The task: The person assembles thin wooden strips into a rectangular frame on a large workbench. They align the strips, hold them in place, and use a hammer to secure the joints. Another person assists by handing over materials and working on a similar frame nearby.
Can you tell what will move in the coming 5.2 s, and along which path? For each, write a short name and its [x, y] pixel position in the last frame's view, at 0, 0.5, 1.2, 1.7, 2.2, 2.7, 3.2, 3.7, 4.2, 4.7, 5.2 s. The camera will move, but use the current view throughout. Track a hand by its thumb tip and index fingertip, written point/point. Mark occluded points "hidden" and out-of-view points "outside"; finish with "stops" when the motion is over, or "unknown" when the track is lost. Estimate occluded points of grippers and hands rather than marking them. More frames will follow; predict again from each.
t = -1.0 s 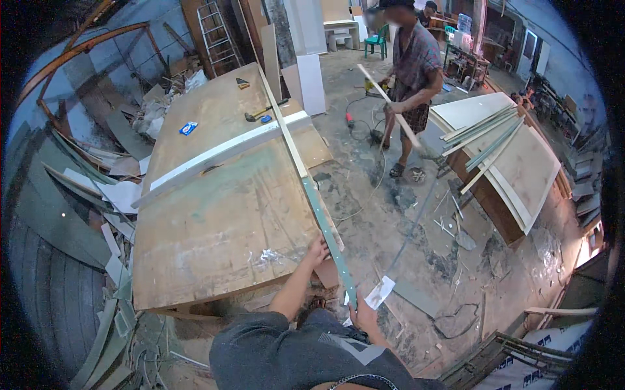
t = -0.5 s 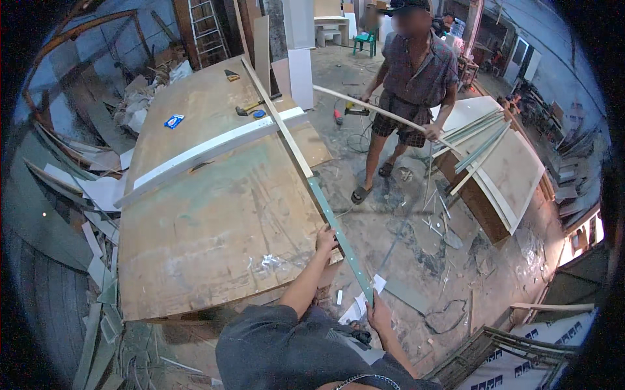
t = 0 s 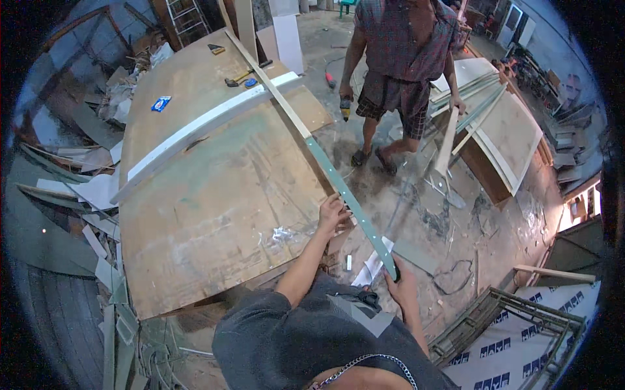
left hand: [343, 202]/[344, 195] [332, 216]/[339, 218] [334, 268]/[340, 270] [328, 294]/[337, 296] [296, 236]/[311, 234] [311, 254]/[314, 253] [310, 251]/[312, 249] [305, 246]/[306, 242] stops
right hand: [388, 275]/[397, 258] [372, 286]/[382, 270] [382, 312]/[394, 298] [380, 355]/[387, 348] [349, 331]/[351, 328] [326, 309]/[329, 318] [327, 306]/[331, 311] [339, 317]/[343, 322] [341, 314]/[346, 320] [334, 314]/[339, 318] [331, 317]/[335, 322]

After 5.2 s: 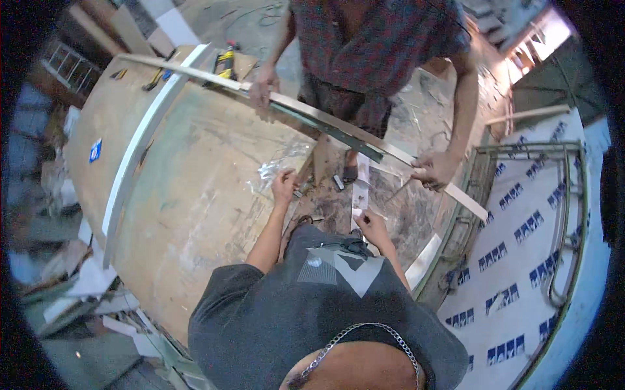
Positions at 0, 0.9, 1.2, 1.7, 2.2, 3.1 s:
left hand: [295, 172]/[295, 171] [300, 172]/[298, 170] [299, 174]/[298, 169] [322, 202]/[322, 196] [365, 230]/[360, 224] [316, 242]/[314, 236]
right hand: [356, 218]/[363, 222] [359, 214]/[365, 218] [349, 213]/[356, 216] [358, 228]/[363, 232] [388, 249]/[390, 250] [399, 266]/[399, 269]

